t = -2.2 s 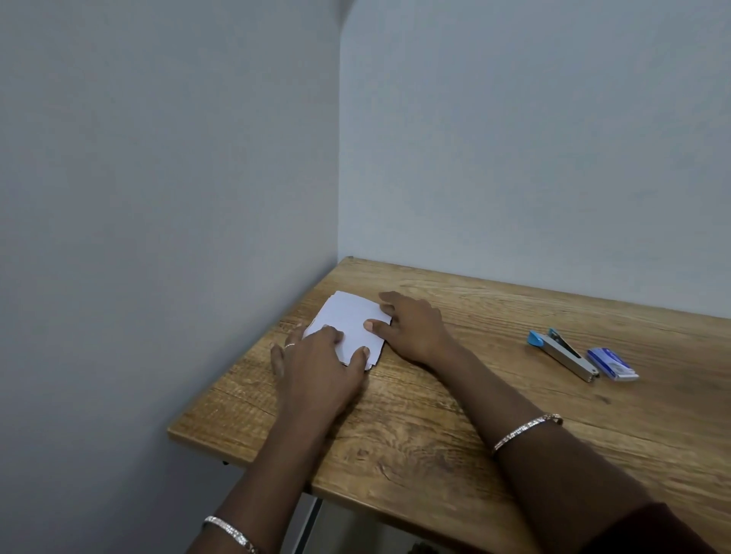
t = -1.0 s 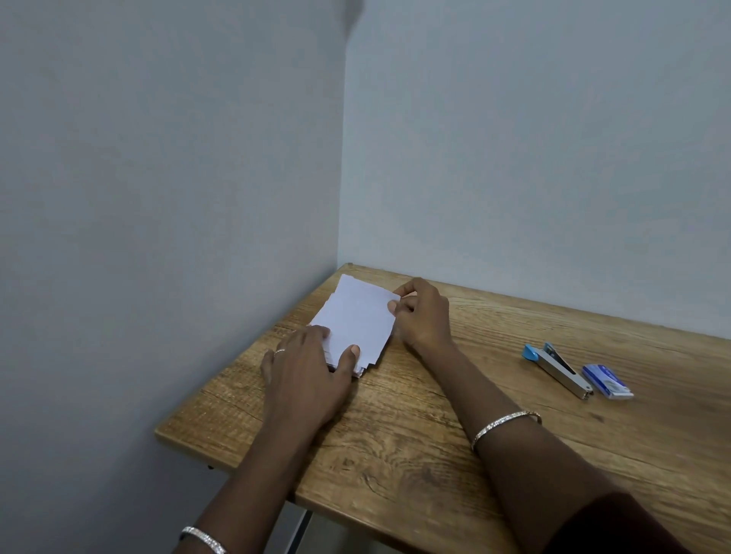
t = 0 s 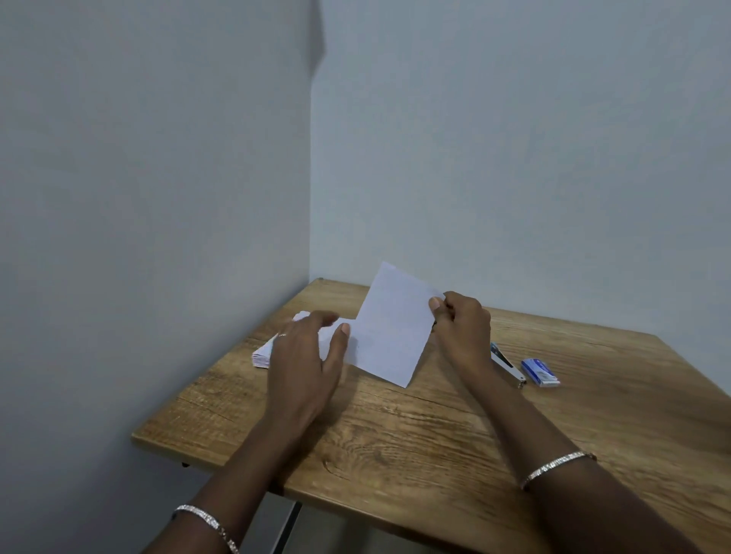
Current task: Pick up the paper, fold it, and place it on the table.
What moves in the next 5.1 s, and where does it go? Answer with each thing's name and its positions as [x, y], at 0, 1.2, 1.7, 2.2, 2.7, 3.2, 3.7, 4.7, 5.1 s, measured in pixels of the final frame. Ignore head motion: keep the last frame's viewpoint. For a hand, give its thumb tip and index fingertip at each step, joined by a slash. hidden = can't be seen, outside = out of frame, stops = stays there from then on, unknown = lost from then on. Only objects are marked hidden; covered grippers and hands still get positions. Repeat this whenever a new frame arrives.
white paper sheet with printed side: [394, 323] [477, 310] [473, 298] [477, 309] [480, 326] [479, 328] [480, 330] [499, 347] [492, 359]
left hand: [344, 324]/[340, 320] [436, 308]/[437, 297] [444, 289]/[438, 293] [450, 305]/[457, 300] [450, 303]/[459, 312] [462, 319]/[455, 307] [462, 323]/[455, 307] [482, 335]/[477, 302] [477, 329]/[473, 334]
right hand: [438, 301]/[446, 326] [496, 319]/[520, 301] [499, 315]/[495, 310] [499, 319]/[502, 309] [510, 329]/[501, 324] [510, 330]/[499, 323] [512, 328]/[498, 323] [491, 322]/[492, 329] [481, 333]/[485, 338]

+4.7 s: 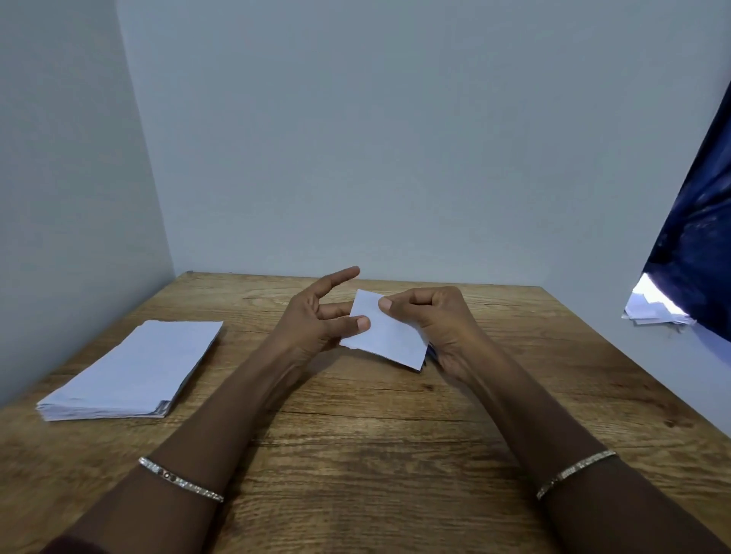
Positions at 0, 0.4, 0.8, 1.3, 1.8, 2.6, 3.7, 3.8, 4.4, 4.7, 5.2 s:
white paper sheet with printed side: [388, 331] [383, 347] [379, 335] [379, 338] [377, 330] [387, 329] [354, 300] [350, 304] [343, 289] [337, 276] [356, 274]
metal stapler with blue tip: [397, 353] [397, 353] [397, 353] [397, 353] [397, 353] [397, 353] [397, 353] [397, 353] [383, 337] [376, 306] [368, 324]
left hand: [370, 319]/[363, 279] [365, 313]/[363, 318] [358, 302]/[360, 310] [361, 303]/[362, 312] [353, 303]/[353, 315] [370, 297]/[373, 292] [342, 290]/[349, 315] [342, 305]/[340, 311] [339, 311]/[332, 302] [337, 303]/[331, 291] [352, 301]/[351, 292]
right hand: [379, 302]/[382, 309] [369, 317]/[374, 322] [372, 303]/[378, 309] [372, 304]/[375, 311] [385, 300]/[388, 305] [399, 294]/[398, 299] [392, 299]/[386, 285] [389, 309]/[384, 292] [371, 335]/[394, 335] [375, 314]/[377, 303] [372, 312]/[360, 310]

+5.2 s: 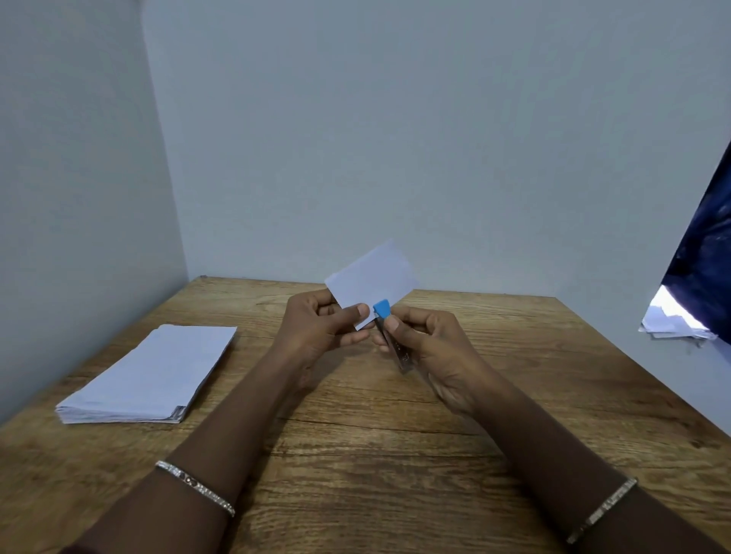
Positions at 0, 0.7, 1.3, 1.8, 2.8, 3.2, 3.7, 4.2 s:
left hand: [367, 310]/[365, 301] [367, 319]/[367, 309] [368, 319]/[362, 304] [362, 312]/[361, 298] [368, 313]/[366, 300] [365, 320]/[362, 306] [365, 316]/[362, 305] [372, 323]/[368, 316]

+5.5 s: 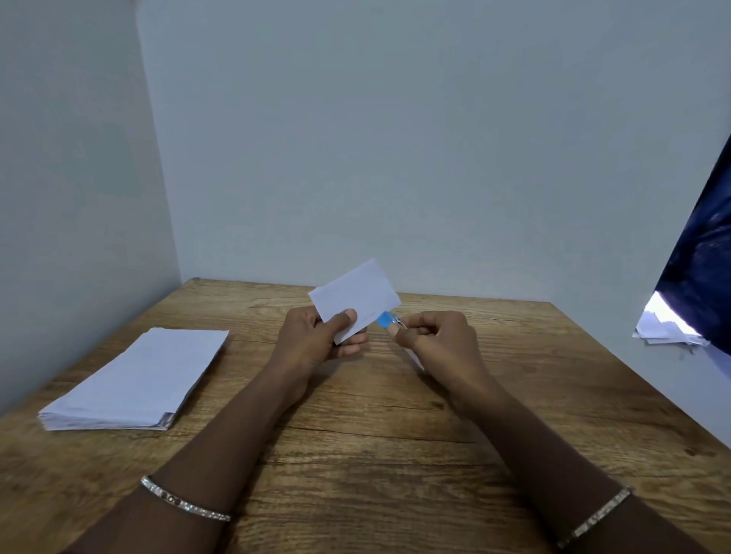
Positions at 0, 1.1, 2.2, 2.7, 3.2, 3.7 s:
white paper sheet with printed side: [355, 298] [372, 295] [368, 309] [380, 331] [376, 328] [388, 316]
metal stapler with blue tip: [402, 339] [417, 367] stops
left hand: [352, 312]/[354, 312] [380, 315]/[377, 322] [335, 293]/[351, 285] [362, 299]/[373, 308] [357, 298]/[367, 304] [320, 299]/[330, 289]
right hand: [390, 327]/[396, 328] [394, 306]/[391, 316] [393, 308]/[392, 305] [396, 304]/[394, 308] [387, 319]/[392, 290] [387, 312]/[384, 301]

